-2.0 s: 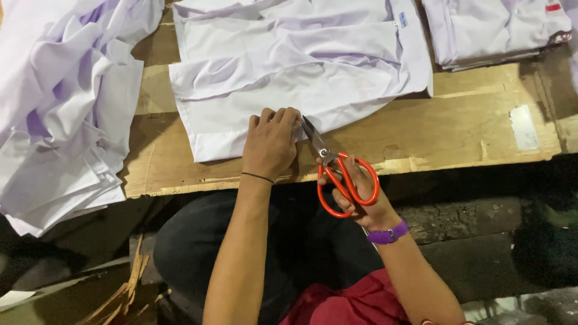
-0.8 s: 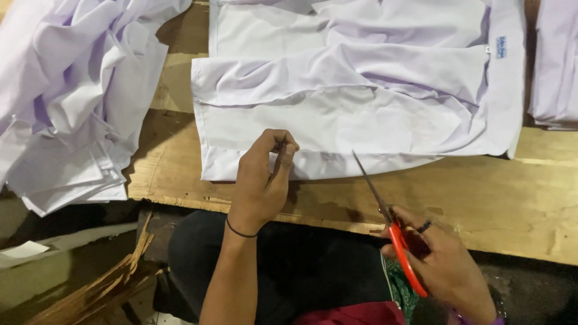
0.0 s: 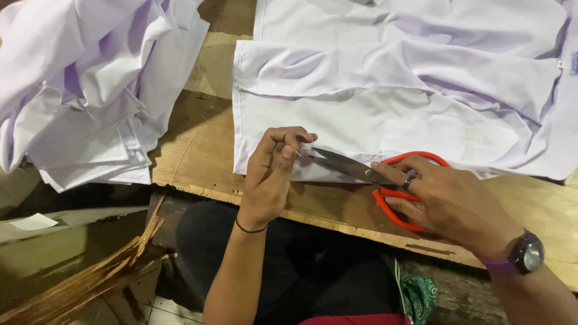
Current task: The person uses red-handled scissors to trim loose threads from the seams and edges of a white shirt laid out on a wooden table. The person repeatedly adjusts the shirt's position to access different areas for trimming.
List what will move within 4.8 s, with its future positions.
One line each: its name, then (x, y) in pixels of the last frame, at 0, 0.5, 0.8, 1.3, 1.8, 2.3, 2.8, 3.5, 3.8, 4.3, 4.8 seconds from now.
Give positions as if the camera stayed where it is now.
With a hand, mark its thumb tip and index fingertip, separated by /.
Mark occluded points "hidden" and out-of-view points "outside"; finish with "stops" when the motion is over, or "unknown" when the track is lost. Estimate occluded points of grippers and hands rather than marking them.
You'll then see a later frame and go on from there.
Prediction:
red-handled scissors: (377, 178) (363, 171) (370, 168) (397, 141) (381, 172) (387, 172) stops
left hand: (289, 148)/(300, 146) (294, 151)/(304, 155) (257, 152)/(270, 147) (266, 176)/(258, 144) (308, 149)/(307, 148) (310, 155)/(313, 151) (304, 156)/(312, 149) (304, 156)/(306, 144) (309, 153)/(313, 151) stops
right hand: (391, 205)/(371, 164) (377, 195)/(358, 156) (385, 193)/(367, 154) (413, 165)/(402, 128) (395, 197)/(382, 163) (401, 192)/(383, 164) (400, 196)/(386, 162) (402, 195)/(391, 162) (401, 194)/(390, 164) (401, 196)/(389, 161) (404, 194)/(394, 162)

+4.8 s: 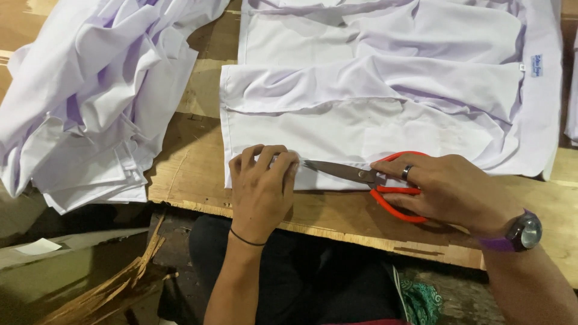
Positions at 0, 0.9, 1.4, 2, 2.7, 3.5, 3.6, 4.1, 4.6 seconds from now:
red-handled scissors: (371, 178) (365, 179) (373, 164) (385, 157) (373, 174) (371, 178) (372, 176) (370, 185) (370, 204)
left hand: (294, 163)/(296, 162) (289, 163)/(295, 162) (184, 201)/(196, 206) (292, 163)/(297, 155) (285, 172)/(294, 144) (284, 166)/(288, 166) (292, 179)/(292, 166) (293, 197)/(290, 197) (285, 194)/(287, 197)
right hand: (389, 198)/(377, 168) (381, 201)/(370, 168) (391, 186)/(382, 153) (405, 181)/(395, 147) (394, 194)/(380, 161) (393, 202)/(377, 168) (393, 198)/(378, 165) (390, 209)/(372, 173) (389, 230)/(366, 195)

